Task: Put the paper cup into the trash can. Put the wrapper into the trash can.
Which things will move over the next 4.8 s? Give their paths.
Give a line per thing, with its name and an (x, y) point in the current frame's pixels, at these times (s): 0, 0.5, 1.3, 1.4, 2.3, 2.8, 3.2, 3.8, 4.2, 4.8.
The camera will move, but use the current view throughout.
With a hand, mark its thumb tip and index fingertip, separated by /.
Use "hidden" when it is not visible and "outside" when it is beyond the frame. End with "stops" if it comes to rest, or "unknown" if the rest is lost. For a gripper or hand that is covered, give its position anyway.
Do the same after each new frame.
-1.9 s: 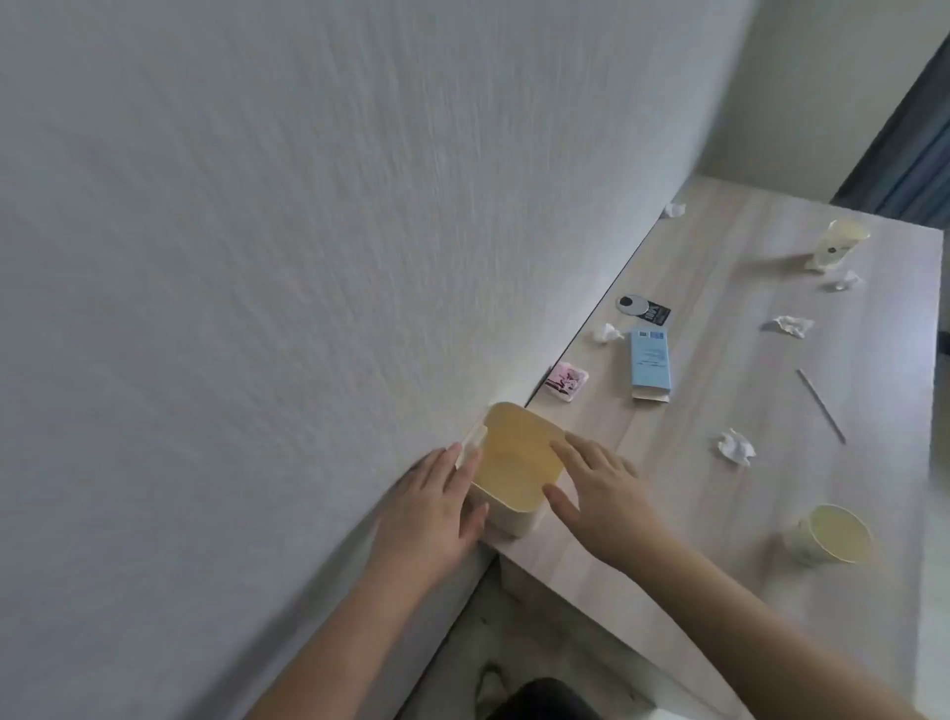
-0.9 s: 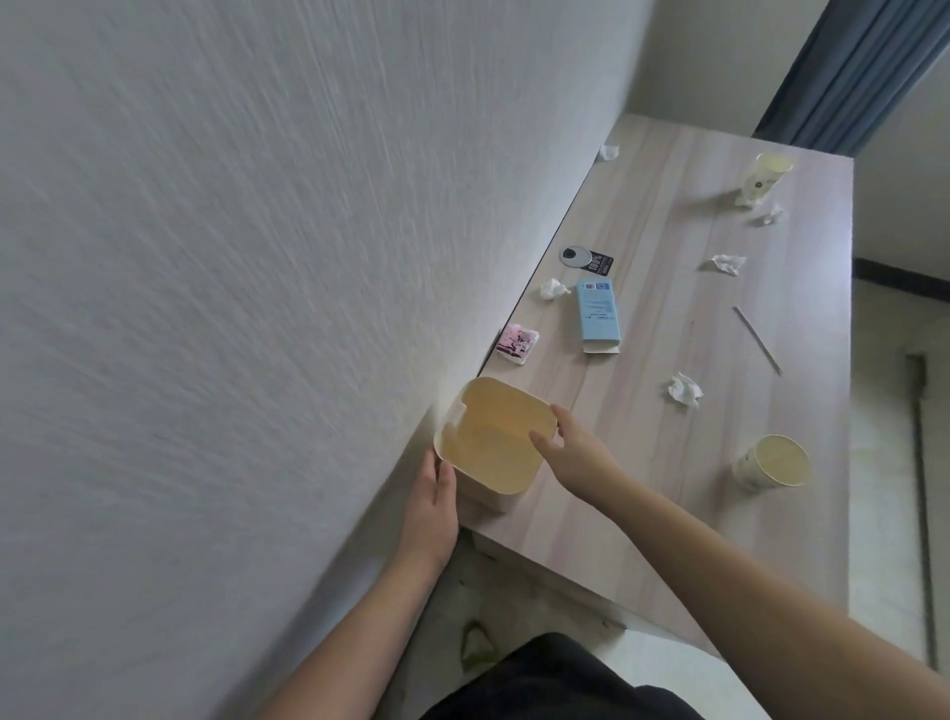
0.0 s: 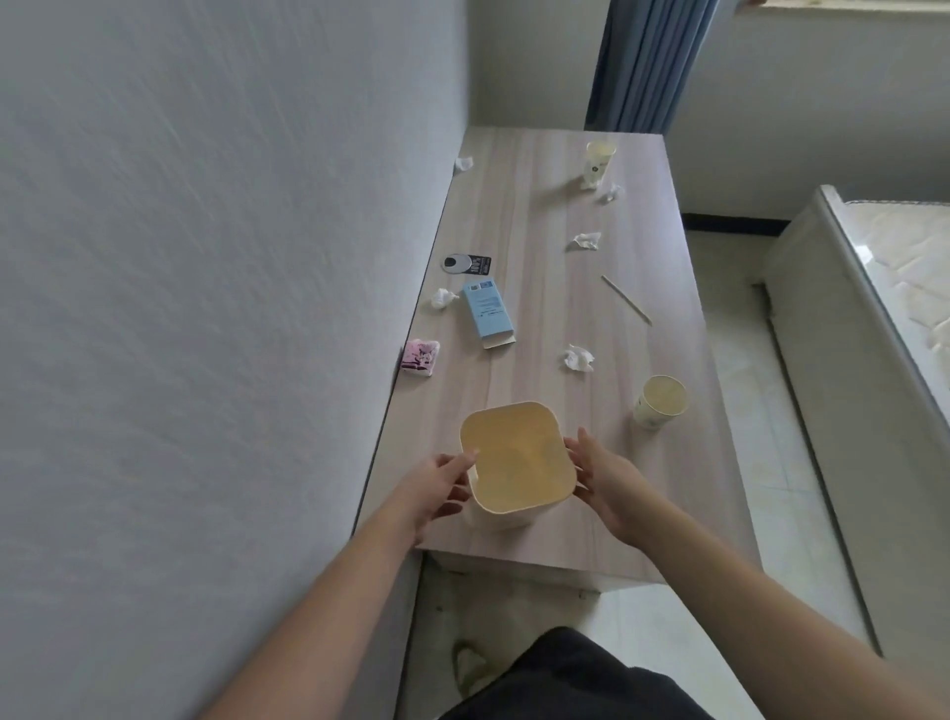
small beige trash can: (517, 460) (578, 442) (604, 425) (602, 423) (650, 416) (608, 410) (547, 412) (449, 414) (440, 419) (441, 415)
paper cup: (659, 402) (659, 402) (669, 399) (674, 391) (656, 436) (616, 434) (560, 433) (462, 432) (453, 433) (452, 429)
pink and black wrapper: (420, 356) (420, 356) (420, 356) (420, 356) (420, 356) (420, 356) (420, 356) (420, 356) (417, 357) (467, 373)
left hand: (475, 449)/(472, 470) (535, 442)/(532, 448) (569, 424)/(554, 438) (569, 423)/(555, 436) (621, 411)/(593, 428) (574, 416)/(563, 428) (513, 422)/(505, 435) (412, 421)/(401, 440) stops
right hand: (579, 429)/(550, 442) (652, 423)/(629, 436) (687, 413)/(688, 426) (696, 408)/(700, 422) (677, 408)/(685, 404) (700, 379)/(699, 388) (650, 367)/(659, 385) (470, 344)/(474, 351) (428, 369)/(410, 339) (474, 379)/(460, 367)

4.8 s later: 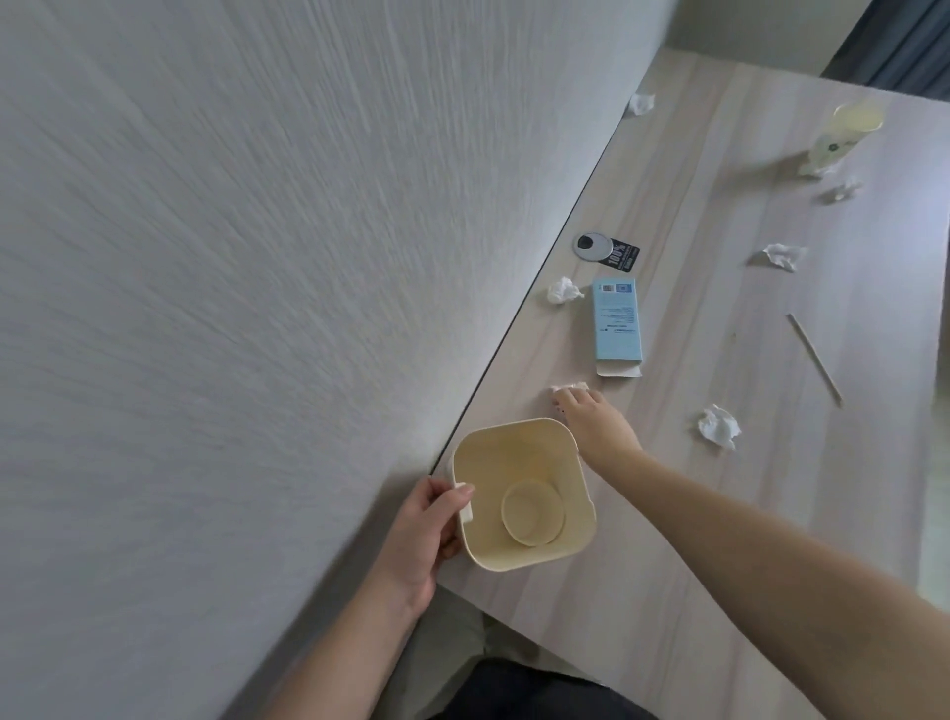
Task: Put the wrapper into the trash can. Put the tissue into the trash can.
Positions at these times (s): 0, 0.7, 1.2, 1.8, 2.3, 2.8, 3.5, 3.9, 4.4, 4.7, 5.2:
small beige trash can: (522, 494) (618, 511) (668, 534) (820, 638) outside outside outside outside outside outside outside
paper cup: (531, 512) (617, 551) (660, 585) (799, 673) outside outside outside outside outside outside outside
pink and black wrapper: (566, 398) (604, 492) (636, 510) (774, 581) outside outside outside outside outside outside outside
left hand: (476, 495)/(458, 505) (572, 496)/(554, 503) (617, 511)/(598, 521) (769, 589)/(728, 568) outside outside outside outside outside outside outside
right hand: (573, 415)/(560, 392) (615, 511)/(588, 478) (650, 515)/(633, 495) outside outside outside outside outside outside outside outside

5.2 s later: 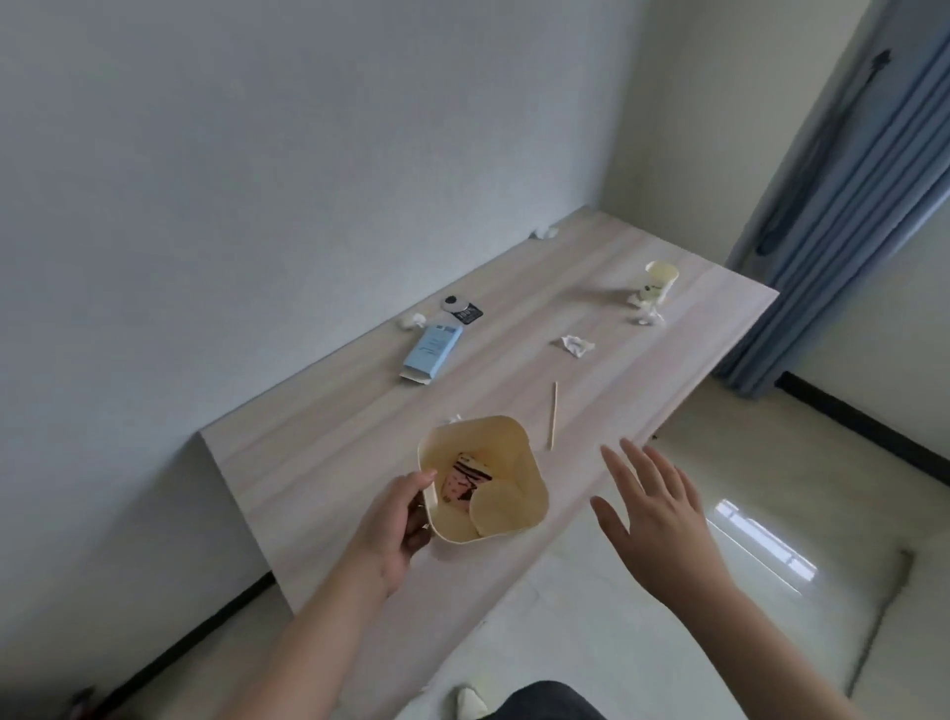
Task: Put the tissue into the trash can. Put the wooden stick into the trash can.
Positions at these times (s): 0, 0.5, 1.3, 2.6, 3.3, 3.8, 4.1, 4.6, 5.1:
small beige trash can: (482, 480) (403, 461) (399, 453) (444, 455) (404, 466) (466, 408) (488, 386) (492, 385) (494, 379)
paper cup: (497, 508) (426, 477) (423, 458) (462, 469) (430, 477) (485, 419) (505, 396) (511, 391) (513, 388)
pink and black wrapper: (465, 480) (392, 461) (387, 456) (423, 455) (390, 461) (453, 402) (473, 378) (480, 379) (482, 379)
crumpled white tissue: (453, 419) (453, 419) (444, 436) (404, 456) hidden hidden hidden hidden hidden
thin wooden stick: (554, 416) (554, 416) (554, 416) (554, 416) (554, 416) (554, 416) (549, 415) (548, 398) (546, 333)
left hand: (435, 476)/(427, 488) (360, 471)/(363, 480) (366, 473)/(360, 490) (405, 468)/(399, 491) (364, 482)/(362, 498) (428, 416)/(422, 433) (453, 392)/(449, 406) (464, 394)/(460, 407) (468, 387)/(463, 402)
right hand: (597, 494)/(606, 450) (490, 423)/(487, 387) (464, 436)/(437, 430) (424, 435)/(400, 425) (533, 393)/(518, 392) (558, 406)/(551, 408) (548, 405)/(561, 402) (569, 398)/(561, 393) (544, 334)/(548, 326)

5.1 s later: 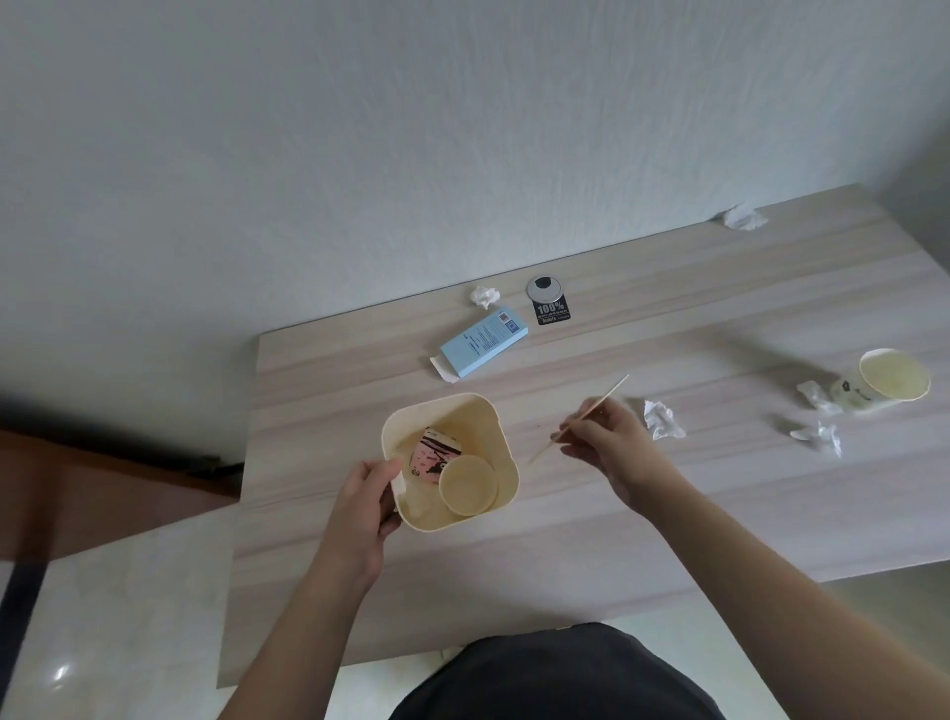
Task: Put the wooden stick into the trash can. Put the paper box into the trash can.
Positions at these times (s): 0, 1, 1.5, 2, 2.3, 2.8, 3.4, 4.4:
small beige trash can: (450, 462) (368, 478) (335, 477) (362, 444) (385, 434) (395, 416) (397, 417) (397, 444)
paper cup: (468, 485) (377, 491) (347, 498) (375, 466) (402, 453) (411, 430) (410, 429) (404, 467)
pink and black wrapper: (433, 456) (349, 464) (315, 471) (344, 438) (369, 427) (377, 407) (377, 407) (368, 436)
light blue paper box: (482, 343) (482, 343) (482, 343) (482, 343) (482, 343) (482, 342) (513, 359) (408, 386)
left hand: (400, 464)/(393, 475) (319, 484)/(316, 498) (288, 482)/(281, 500) (308, 449)/(312, 462) (337, 441)/(330, 459) (348, 424)/(341, 442) (351, 424)/(344, 441) (351, 443)/(347, 455)
right hand: (569, 424)/(576, 419) (346, 527)/(355, 515) (408, 453)/(397, 463) (462, 404)/(448, 419) (475, 370)/(475, 377) (473, 366)/(455, 313) (482, 383)/(486, 340) (371, 381)/(418, 319)

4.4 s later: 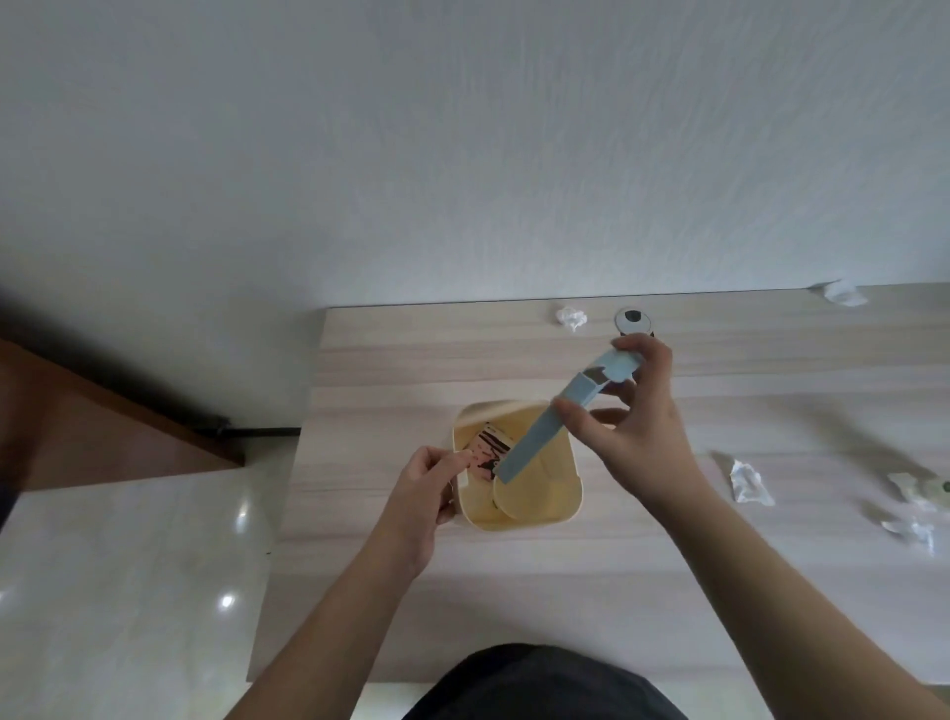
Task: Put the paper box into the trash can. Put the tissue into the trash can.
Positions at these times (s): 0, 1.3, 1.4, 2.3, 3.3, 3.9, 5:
small beige trash can: (517, 465) (520, 495) (519, 495) (497, 501) (502, 505) (502, 502) (520, 404)
paper cup: (522, 491) (514, 512) (512, 513) (512, 546) (516, 538) (517, 526) (540, 427)
pink and black wrapper: (485, 450) (478, 472) (475, 475) (467, 542) (469, 534) (465, 527) (496, 437)
light blue paper box: (564, 411) (514, 449) (517, 454) (492, 500) (495, 470) (510, 467) (527, 380)
left hand: (470, 455)/(457, 465) (473, 477)/(455, 487) (473, 477)/(452, 491) (454, 486)/(438, 505) (461, 481)/(442, 497) (453, 473)/(458, 483) (469, 402)/(460, 418)
right hand: (559, 405)/(611, 347) (521, 464)/(518, 442) (522, 461)/(513, 440) (509, 536)/(510, 497) (532, 487)/(520, 443) (575, 483)/(543, 451) (617, 364)/(612, 340)

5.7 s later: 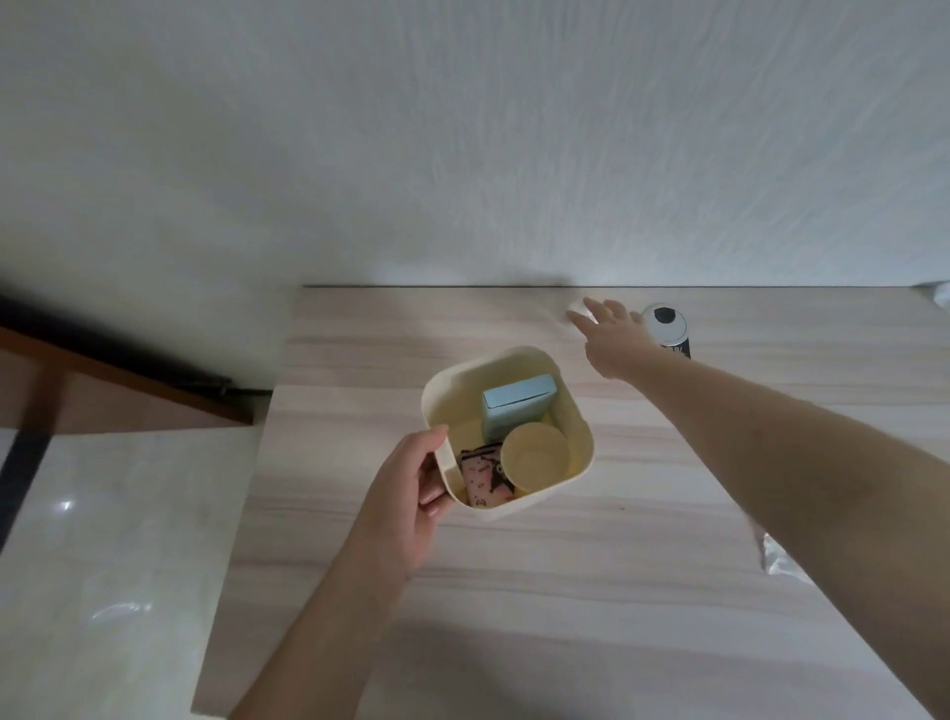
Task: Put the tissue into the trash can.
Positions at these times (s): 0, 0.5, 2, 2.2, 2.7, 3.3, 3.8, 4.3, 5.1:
small beige trash can: (508, 429) (526, 461) (644, 698) outside outside outside outside outside outside
paper cup: (534, 456) (553, 491) outside outside outside outside outside outside outside
pink and black wrapper: (484, 475) (497, 507) outside outside outside outside outside outside outside
light blue paper box: (518, 407) (531, 424) (655, 657) (674, 702) outside outside outside outside outside
crumpled white tissue: (580, 309) (622, 410) hidden hidden hidden hidden hidden hidden hidden
crumpled white tissue: (781, 558) hidden outside outside outside outside outside outside outside
left hand: (444, 437)/(434, 460) (459, 461)/(448, 488) (572, 666)/(549, 652) outside/(559, 691) outside outside outside outside outside
right hand: (601, 344)/(572, 312) (611, 400)/(605, 387) outside outside outside outside outside outside outside

